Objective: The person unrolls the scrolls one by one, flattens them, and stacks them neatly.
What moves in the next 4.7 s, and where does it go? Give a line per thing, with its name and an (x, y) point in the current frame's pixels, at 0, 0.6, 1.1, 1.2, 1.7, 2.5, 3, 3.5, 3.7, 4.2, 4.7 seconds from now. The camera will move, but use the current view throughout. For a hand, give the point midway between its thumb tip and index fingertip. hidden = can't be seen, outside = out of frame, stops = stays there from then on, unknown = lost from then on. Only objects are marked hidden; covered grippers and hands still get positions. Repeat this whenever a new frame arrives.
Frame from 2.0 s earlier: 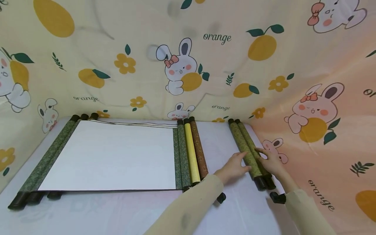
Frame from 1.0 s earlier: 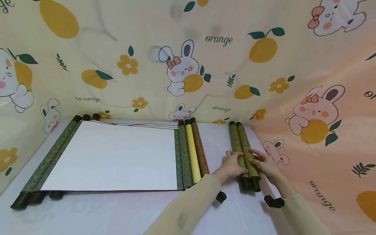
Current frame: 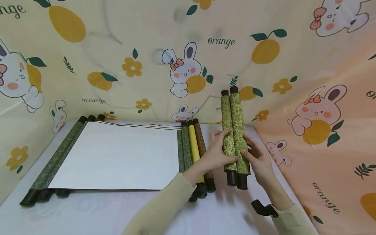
olive-green patterned scroll: (234, 137) (193, 126) (162, 135) (162, 137) (169, 143) (168, 142) (171, 143) stops
left hand: (238, 143) (194, 142) (165, 151) (165, 153) (169, 157) (164, 153) (165, 155) (168, 154) (164, 151) (159, 148) (154, 148)
right hand: (246, 142) (204, 143) (175, 157) (174, 158) (175, 161) (184, 155) (189, 154) (186, 153) (189, 152) (194, 151) (194, 149)

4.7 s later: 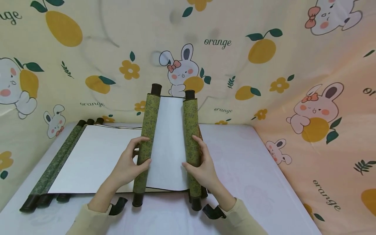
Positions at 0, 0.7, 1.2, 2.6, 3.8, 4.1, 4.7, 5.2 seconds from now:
olive-green patterned scroll: (170, 144) (166, 145) (168, 149) (167, 151) (166, 153) (167, 153) (165, 156) (165, 158)
left hand: (153, 149) (144, 153) (150, 155) (140, 155) (135, 154) (131, 154) (128, 156) (130, 158)
right hand: (193, 149) (197, 149) (196, 151) (204, 150) (210, 149) (213, 149) (211, 149) (214, 148)

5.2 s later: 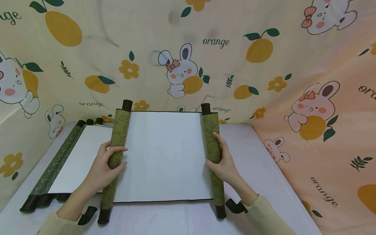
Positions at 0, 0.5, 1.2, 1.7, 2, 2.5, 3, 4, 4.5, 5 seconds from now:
olive-green patterned scroll: (165, 156) (167, 157) (165, 158) (164, 159) (164, 159) (161, 159) (159, 160) (159, 161) (157, 161) (151, 160)
left hand: (130, 156) (126, 155) (119, 156) (113, 154) (118, 158) (107, 156) (101, 156) (96, 157) (88, 156) (79, 151)
right hand: (214, 146) (217, 146) (219, 143) (224, 141) (220, 141) (226, 141) (230, 140) (233, 139) (234, 139) (228, 138)

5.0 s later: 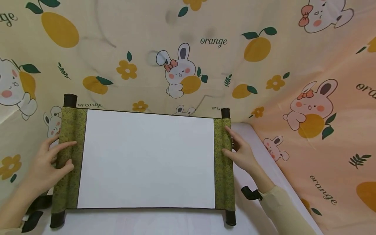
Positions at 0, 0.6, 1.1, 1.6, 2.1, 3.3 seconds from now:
olive-green patterned scroll: (149, 160) (129, 154) (119, 152) (112, 155) (113, 158) (114, 160)
left hand: (78, 152) (60, 137) (56, 135) (54, 140) (58, 143) (58, 150)
right hand: (227, 138) (202, 131) (187, 127) (179, 130) (177, 134) unknown

